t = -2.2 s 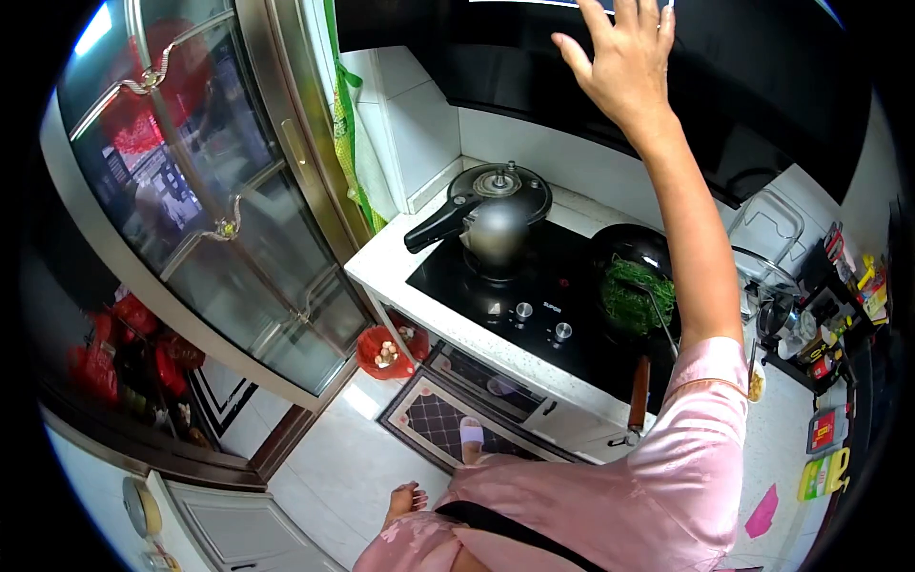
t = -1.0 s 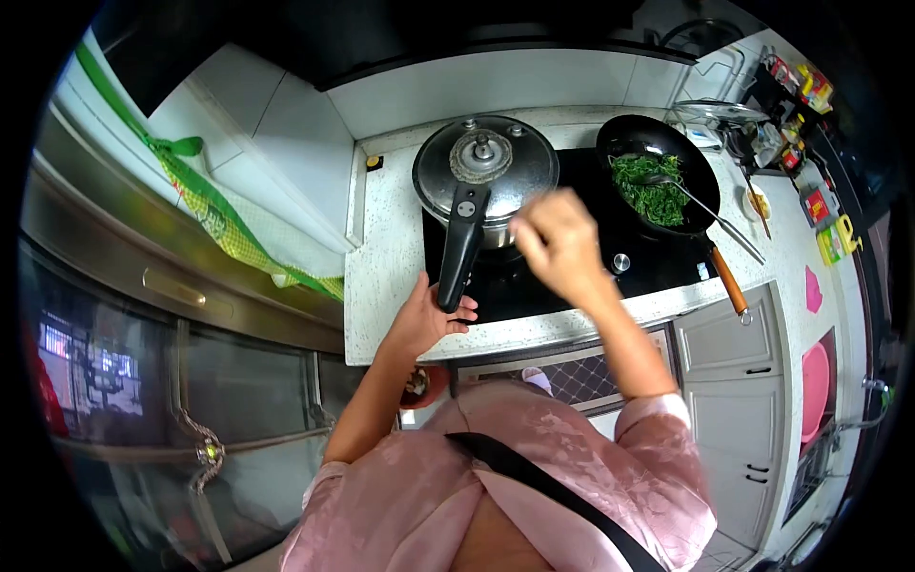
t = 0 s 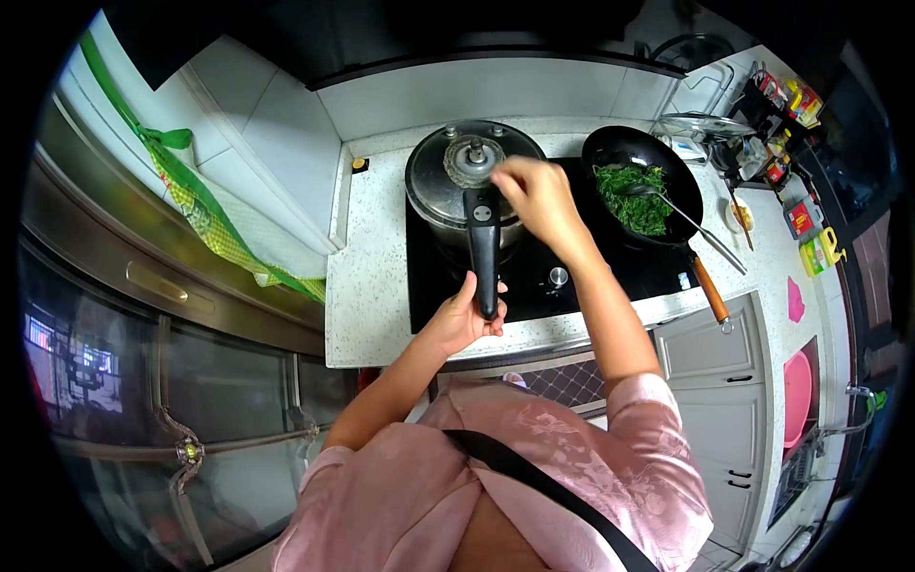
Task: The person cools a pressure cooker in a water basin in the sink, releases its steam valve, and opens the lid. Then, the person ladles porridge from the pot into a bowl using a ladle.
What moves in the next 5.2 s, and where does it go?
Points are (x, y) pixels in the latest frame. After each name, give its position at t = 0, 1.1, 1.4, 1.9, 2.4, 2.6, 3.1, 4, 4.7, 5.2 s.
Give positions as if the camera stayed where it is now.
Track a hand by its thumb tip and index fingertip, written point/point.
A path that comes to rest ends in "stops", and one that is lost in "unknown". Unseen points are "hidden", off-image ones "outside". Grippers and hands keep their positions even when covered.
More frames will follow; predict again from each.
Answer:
left hand: (466, 273)/(506, 289) (465, 296)/(497, 308) (462, 300)/(490, 313) (462, 304)/(488, 317) (461, 307)/(489, 319) (463, 320)/(494, 333) (552, 374)/(564, 393) (711, 503)/(689, 517) (695, 543)/(685, 545) (739, 559)/(732, 561)
right hand: (498, 179)/(501, 174) (477, 145)/(481, 136) (475, 145)/(480, 134) (477, 145)/(484, 133) (486, 143)/(500, 127) (558, 229)/(559, 226) (630, 406)/(627, 406) (665, 528)/(676, 521) outside outside

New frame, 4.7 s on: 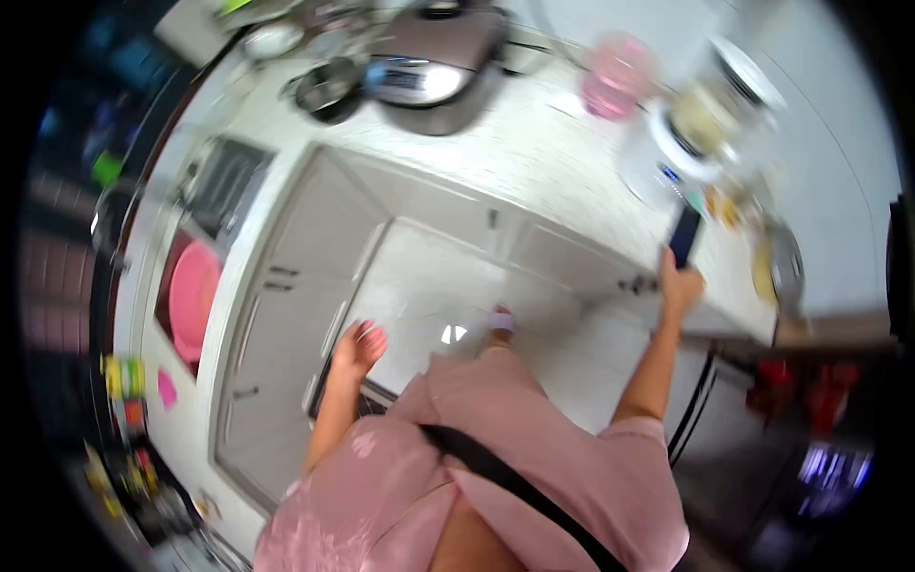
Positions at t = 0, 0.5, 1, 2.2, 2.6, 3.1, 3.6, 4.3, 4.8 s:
black smartphone: (685, 236) (685, 239) (690, 254) (578, 179) (576, 174) (562, 176) (562, 176) hidden hidden
small steel pot with two black handles: (327, 93) (327, 93) (331, 91) (330, 94) (330, 94) (331, 101) (234, 140) (206, 186) (204, 175)
glass pot lid with black knob: (325, 83) (325, 83) (327, 85) (324, 86) (324, 86) (322, 94) (216, 133) (183, 169) (225, 155)
left hand: (353, 321)/(367, 323) (311, 188)/(322, 190) (287, 86)/(289, 98) (484, 185)/(487, 191) (333, 169)/(341, 172) (280, 110)/(293, 125) (204, 175)/(211, 186) (189, 209)/(193, 208) (208, 196)/(203, 192)
right hand: (668, 253)/(687, 276) (669, 239)/(696, 252) (676, 246)/(696, 253) (573, 202)/(599, 190) (564, 191)/(596, 166) (426, 159)/(432, 150) (347, 160)/(350, 153) (197, 175)/(195, 164) (234, 169)/(232, 170)

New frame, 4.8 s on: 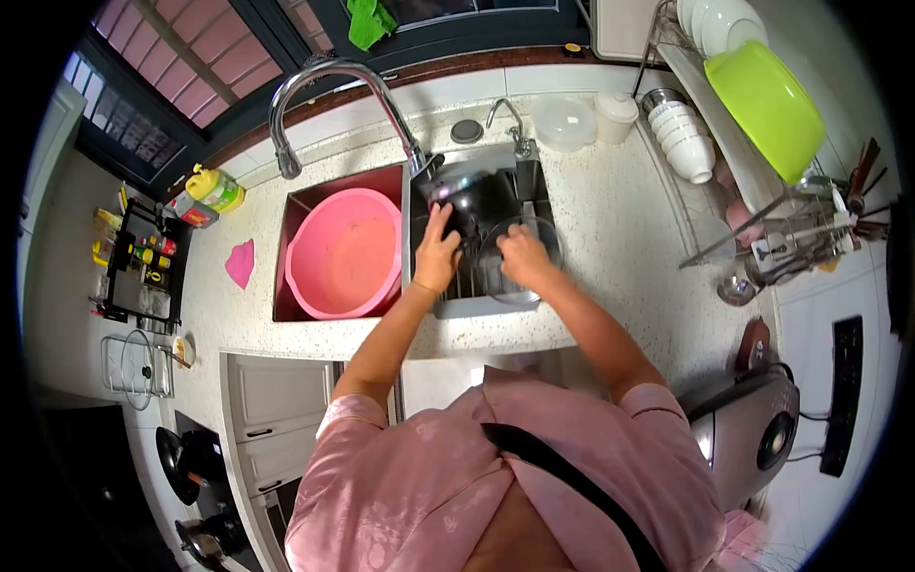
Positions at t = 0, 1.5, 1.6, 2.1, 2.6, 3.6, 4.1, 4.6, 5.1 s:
steel pressure cooker with black handle: (204, 539) (204, 539) (204, 539) (204, 539) (204, 539) (199, 543) (206, 541) (208, 541) (223, 563)
glass pot lid with black knob: (520, 260) (493, 265) stops
pink cloth: (240, 263) (240, 263) (240, 263) (240, 263) (243, 267) (169, 506) (180, 517) (181, 518) (192, 535)
left hand: (454, 250)/(453, 244) (414, 554)/(411, 555) (427, 558)/(426, 559) (400, 560)/(406, 559) (309, 554)/(317, 554) outside outside outside outside
right hand: (510, 254)/(505, 247) (321, 499)/(315, 487) (302, 469)/(299, 457) (234, 297)/(236, 277) (250, 277)/(256, 268) (164, 507)/(163, 503) (178, 524)/(181, 524) (182, 526)/(185, 526) (190, 537)/(194, 539)

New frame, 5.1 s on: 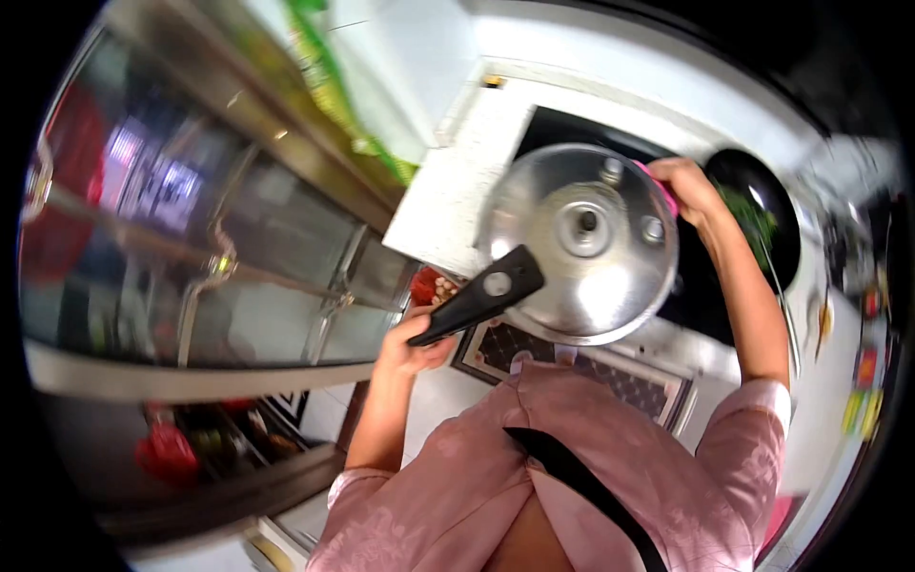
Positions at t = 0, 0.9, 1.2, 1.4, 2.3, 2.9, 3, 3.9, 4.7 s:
steel pressure cooker with black handle: (578, 243) (695, 533) (724, 555) (750, 551) (749, 524) (746, 520) (753, 529) stops
pink cloth: (661, 190) (708, 547) outside outside (741, 543) (742, 522) (746, 529) (809, 491) (809, 491)
left hand: (418, 316)/(460, 316) (691, 504)/(675, 509) (754, 521)/(735, 527) (789, 509)/(771, 518) (764, 518)/(762, 509) (757, 517)/(762, 503) (757, 517)/(761, 502) (748, 516)/(750, 512) unknown
right hand: (652, 174)/(644, 181) (722, 556)/(722, 553) outside outside (753, 538)/(750, 534) (748, 536)/(746, 534) (753, 543)/(752, 542) (756, 543)/(757, 540) (757, 537)/(758, 532)

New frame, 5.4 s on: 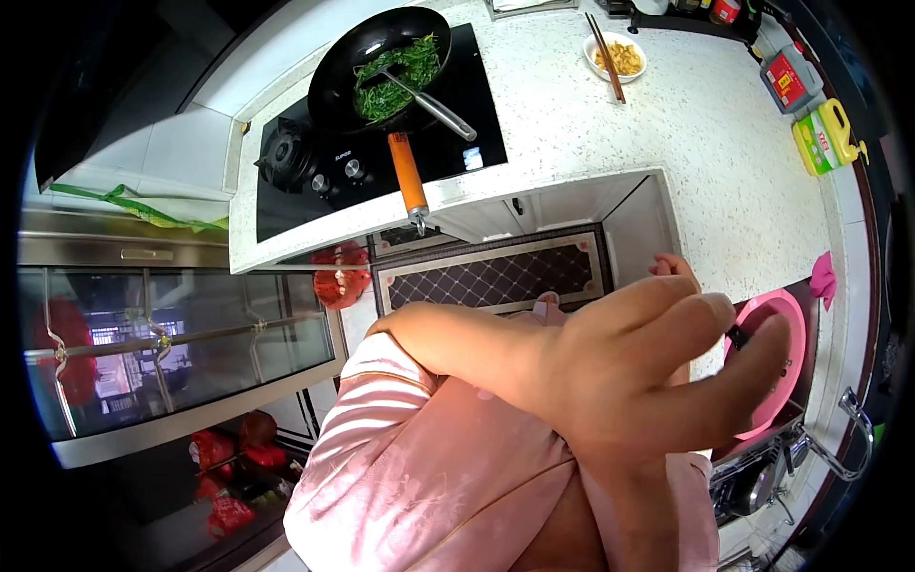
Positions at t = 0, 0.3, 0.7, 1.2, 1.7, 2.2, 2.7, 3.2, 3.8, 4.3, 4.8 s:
left hand: (738, 392)/(759, 360) (737, 371)/(770, 336) (775, 514)/(805, 466) (785, 458)/(791, 455) (745, 337)/(747, 330) (724, 358)/(724, 336) stops
right hand: (664, 264)/(658, 259) (664, 262)/(660, 257) (703, 334)/(701, 329) (738, 410)/(740, 405) (740, 449)/(743, 446) (739, 431)/(741, 428) (728, 438)/(719, 435) stops

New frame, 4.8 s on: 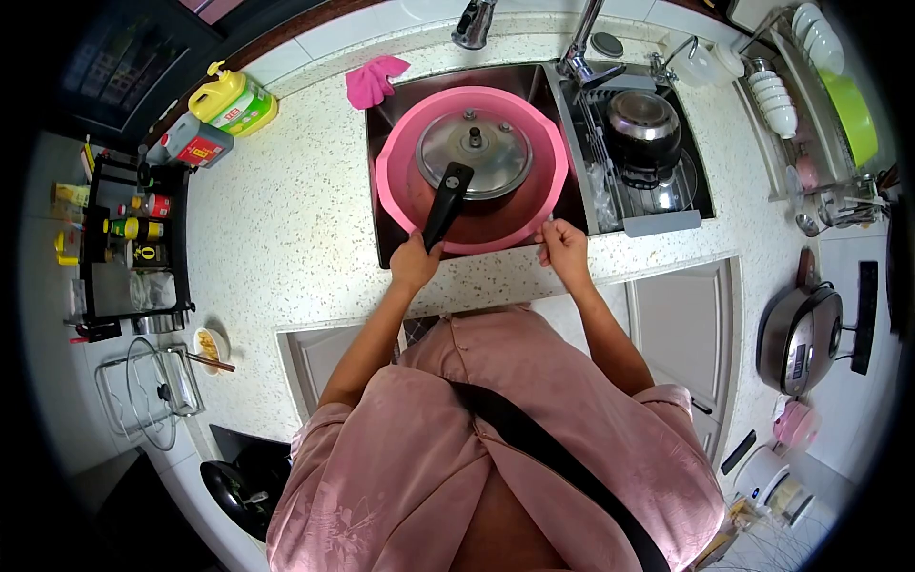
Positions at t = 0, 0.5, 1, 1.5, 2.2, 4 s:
right hand: (546, 223)/(541, 236) (549, 217)/(538, 231) (770, 497)/(686, 525) (562, 455)/(535, 413) (469, 134)/(474, 128) (474, 138)/(476, 129)

